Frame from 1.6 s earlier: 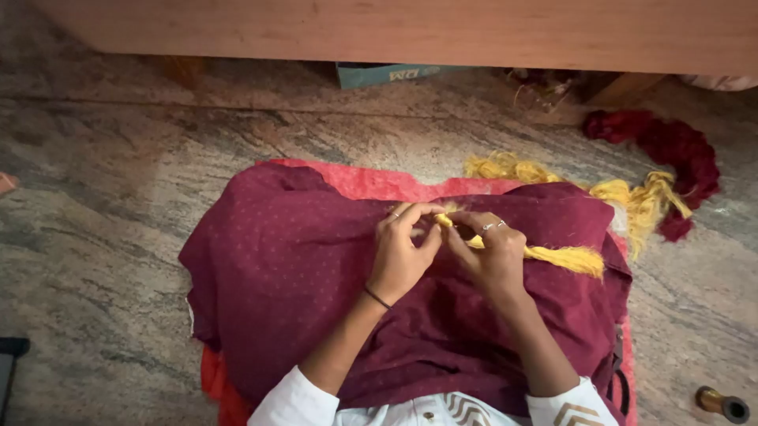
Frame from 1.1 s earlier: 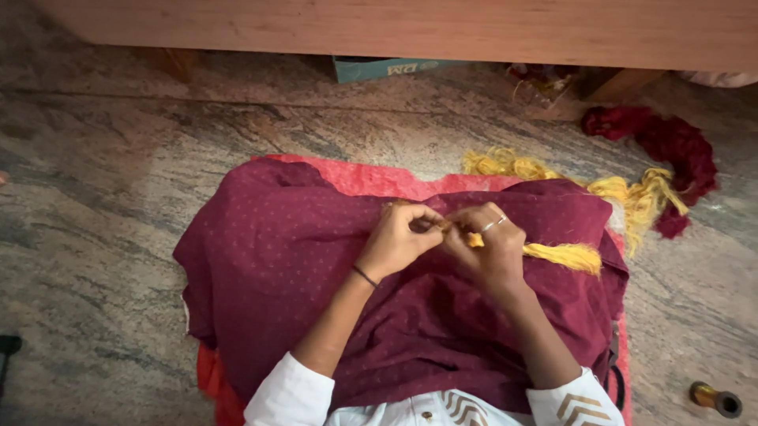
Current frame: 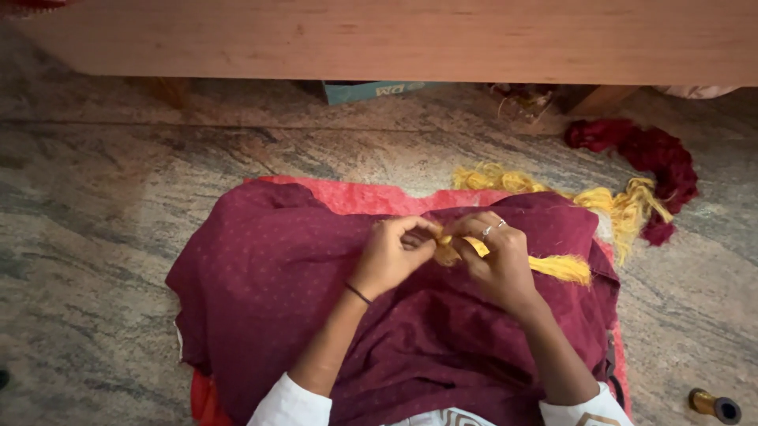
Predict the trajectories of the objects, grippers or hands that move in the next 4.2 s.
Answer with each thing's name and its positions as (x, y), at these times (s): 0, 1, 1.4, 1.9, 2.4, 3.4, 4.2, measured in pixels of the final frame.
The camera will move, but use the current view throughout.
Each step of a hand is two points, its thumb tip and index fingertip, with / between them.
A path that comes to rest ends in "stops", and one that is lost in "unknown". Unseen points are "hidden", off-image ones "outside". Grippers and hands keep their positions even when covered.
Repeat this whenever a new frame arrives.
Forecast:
smooth yellow silk thread skein: (521, 260) (473, 237) (454, 226) (438, 210) (455, 216) (480, 248) (482, 237)
left hand: (437, 244)/(440, 232) (441, 218)/(445, 215) (409, 176)/(414, 175) (452, 186)/(442, 173) (415, 201)/(409, 199) (481, 227)/(457, 257) (480, 232)/(482, 225)
right hand: (454, 241)/(452, 232) (476, 243)/(475, 224) (539, 208)/(509, 215) (456, 189)/(460, 139) (537, 241)/(528, 253) (470, 269)/(490, 269) (541, 310)/(527, 314)

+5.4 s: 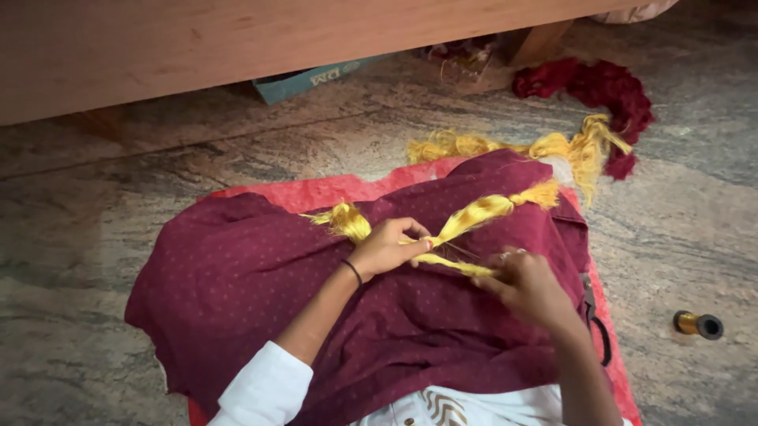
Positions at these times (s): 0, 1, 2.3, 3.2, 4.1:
smooth yellow silk thread skein: (443, 235) (429, 227) (443, 195) (307, 200) (437, 233)
thin yellow thread strand: (459, 266) (452, 259) (403, 244) hidden (671, 247)
left hand: (431, 245)/(429, 242) (408, 222)/(406, 213) (400, 201)/(409, 207) (254, 156)/(266, 169) (446, 252)/(449, 265)
right hand: (479, 279)/(479, 272) (479, 275)/(483, 259) (422, 256)/(415, 254) unknown

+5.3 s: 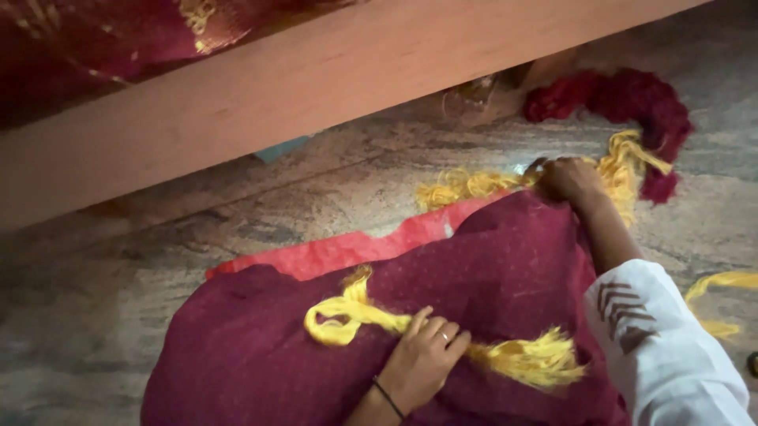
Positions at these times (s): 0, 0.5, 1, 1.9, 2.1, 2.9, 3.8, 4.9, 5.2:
smooth yellow silk thread skein: (397, 323) (415, 313) (328, 337) (328, 337) (328, 337) (328, 337) hidden hidden hidden
frizzy golden yellow thread bundle: (503, 183) (565, 166) (415, 197) (344, 294) (331, 293) (350, 297) (370, 296) (361, 318) (337, 328)
pale yellow thread bundle: (624, 166) (624, 166) (624, 166) (624, 166) (624, 166) (603, 171) (534, 274) hidden hidden
left hand: (448, 351)/(462, 335) (446, 320)/(439, 320) (358, 254)/(395, 263) (247, 267)/(318, 227) (258, 273)/(322, 233) (283, 277)/(321, 249) (326, 290)/(357, 256) (338, 313)/(369, 288) (251, 298)/(314, 272)
right hand: (545, 176)/(540, 158) (603, 148)/(593, 150) (423, 313)/(404, 268) (405, 330)/(391, 321) (425, 323)/(402, 304) (600, 174)/(621, 182) (593, 263)/(598, 251) (401, 301)/(400, 288) (412, 275)/(359, 303)

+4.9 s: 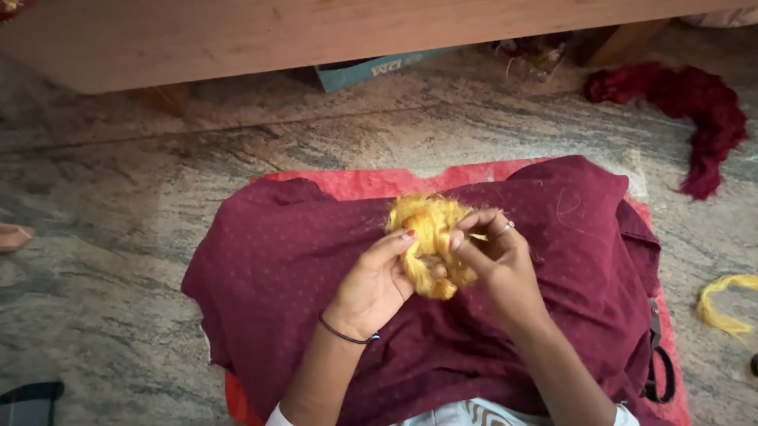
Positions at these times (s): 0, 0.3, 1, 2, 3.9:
frizzy golden yellow thread bundle: (424, 243) (403, 246) (401, 242) (416, 236) hidden
left hand: (405, 234)/(431, 222) (338, 198)/(393, 190) (328, 195)/(384, 191) (362, 197)/(407, 186) (405, 187)/(426, 189)
right hand: (457, 239)/(455, 230) (474, 217)/(415, 238) (447, 240)/(415, 242) (436, 255)/(432, 236) outside

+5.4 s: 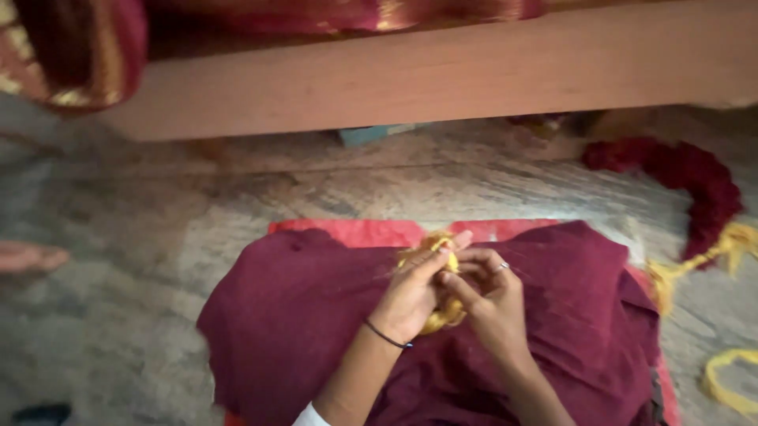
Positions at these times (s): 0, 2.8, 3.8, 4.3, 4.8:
smooth yellow silk thread skein: (438, 282) (418, 298) (418, 298) hidden hidden
left hand: (440, 248)/(459, 236) outside (267, 425)/(245, 417) outside (215, 291)/(220, 286)

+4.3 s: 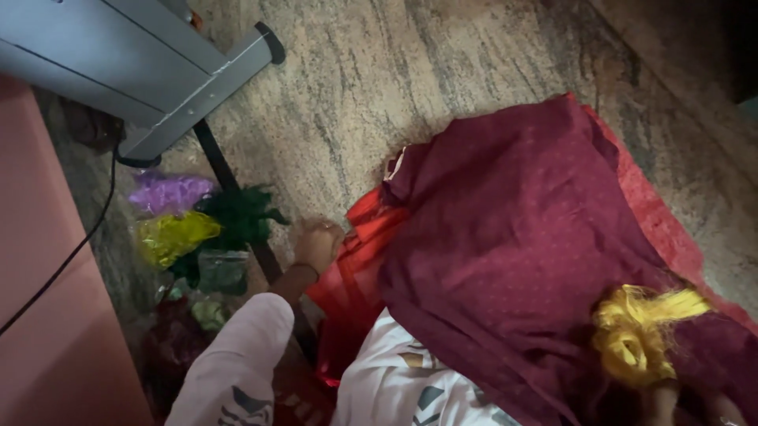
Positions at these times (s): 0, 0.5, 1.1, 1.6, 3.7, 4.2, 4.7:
smooth yellow silk thread skein: hidden hidden (601, 324) (601, 324) (601, 324) (587, 335) (591, 301)
left hand: (342, 238)/(339, 238) (456, 108)/(460, 108) unknown

